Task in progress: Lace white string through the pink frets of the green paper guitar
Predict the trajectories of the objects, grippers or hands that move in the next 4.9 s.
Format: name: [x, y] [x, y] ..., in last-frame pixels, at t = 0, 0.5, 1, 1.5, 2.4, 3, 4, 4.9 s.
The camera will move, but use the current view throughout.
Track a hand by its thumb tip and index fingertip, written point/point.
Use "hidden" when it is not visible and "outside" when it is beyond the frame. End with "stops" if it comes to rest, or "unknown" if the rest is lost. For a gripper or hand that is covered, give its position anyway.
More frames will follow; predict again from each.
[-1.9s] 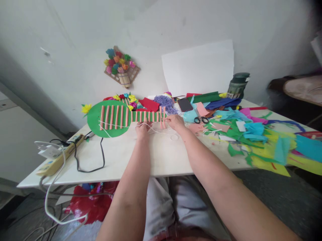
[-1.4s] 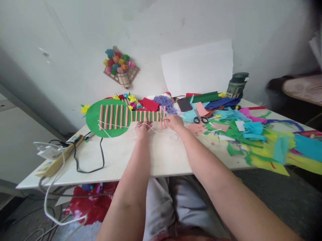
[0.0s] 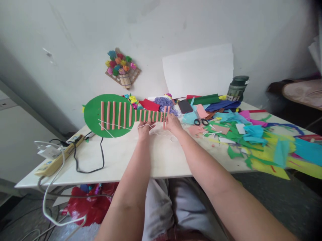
green paper guitar with pink frets: [122, 115] [121, 115] [119, 121] [122, 118] [124, 116] [131, 114] [133, 118] [137, 114]
white string: [149, 125] [149, 126] [145, 126] [147, 126] [148, 126] [149, 128] [148, 130] [149, 134]
right hand: [166, 120]/[165, 119] [166, 119]/[169, 118] [165, 119]/[167, 120] [164, 118]/[164, 119] [173, 109]/[172, 115] [165, 119]/[163, 120] [164, 116]/[164, 117] unknown

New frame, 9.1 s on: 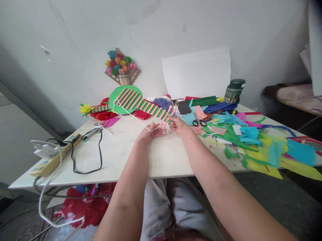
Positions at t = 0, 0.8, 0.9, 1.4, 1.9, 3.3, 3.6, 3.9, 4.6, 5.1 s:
green paper guitar with pink frets: [138, 104] [138, 112] [136, 112] [132, 118] [124, 121] [132, 115] stops
white string: [150, 130] [151, 122] [151, 123] [149, 124] [147, 121] stops
left hand: [155, 121]/[162, 125] [151, 119]/[154, 126] [150, 118]/[154, 126] [152, 122]/[152, 122] [146, 118]/[146, 119] [152, 121]/[153, 122] [152, 121]/[152, 122] [150, 121]/[151, 122] stops
right hand: [167, 116]/[171, 119] [167, 116]/[172, 120] [167, 116]/[172, 120] [166, 117]/[169, 121] [162, 128]/[160, 129] [180, 118]/[182, 117] [181, 118]/[181, 117] [181, 118]/[181, 117] [178, 116]/[177, 118] [179, 113]/[179, 116]

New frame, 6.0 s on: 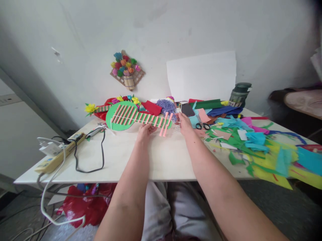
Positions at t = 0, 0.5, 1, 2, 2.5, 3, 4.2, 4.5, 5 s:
green paper guitar with pink frets: [134, 116] [134, 118] [134, 119] [134, 118] [135, 117] [134, 117] [137, 111] [139, 112] [143, 114]
right hand: [178, 111]/[176, 115] [173, 114]/[173, 118] [171, 116]/[170, 117] [166, 126]/[166, 126] [163, 125]/[167, 127] [170, 115]/[172, 121] [166, 119]/[167, 122] [169, 114]/[166, 121] [163, 121]/[162, 122]

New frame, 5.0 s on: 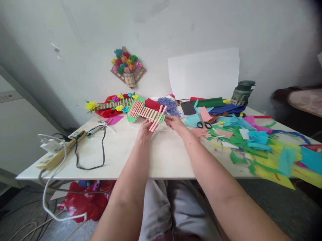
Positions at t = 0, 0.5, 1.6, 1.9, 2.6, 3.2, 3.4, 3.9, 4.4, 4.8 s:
green paper guitar with pink frets: [144, 112] [141, 103] [133, 96] [135, 96] [135, 97] [144, 103] [141, 104] [145, 109] [141, 112] [140, 113]
right hand: [163, 119]/[163, 120] [162, 122]/[165, 124] [160, 126]/[157, 126] [159, 127]/[156, 127] [159, 128]/[157, 127] [163, 127]/[161, 131] [164, 126]/[162, 129] [160, 129]/[154, 118] [161, 120]/[160, 114] [160, 119]/[165, 110]

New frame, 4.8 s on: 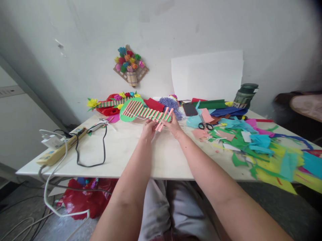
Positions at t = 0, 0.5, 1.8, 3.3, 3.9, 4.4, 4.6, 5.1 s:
green paper guitar with pink frets: [142, 112] [137, 108] [132, 107] [129, 109] [131, 109] [132, 105] [132, 102] [130, 110]
white string: [149, 120] [149, 118] [147, 118] [149, 123] [152, 123] [156, 125] [158, 125] [161, 122]
right hand: [162, 119]/[167, 110] [161, 119]/[160, 119] [158, 117]/[158, 119] [160, 115]/[159, 115] [162, 116]/[162, 118] [169, 111]/[166, 114] [178, 106]/[174, 112] [205, 100]/[196, 100]

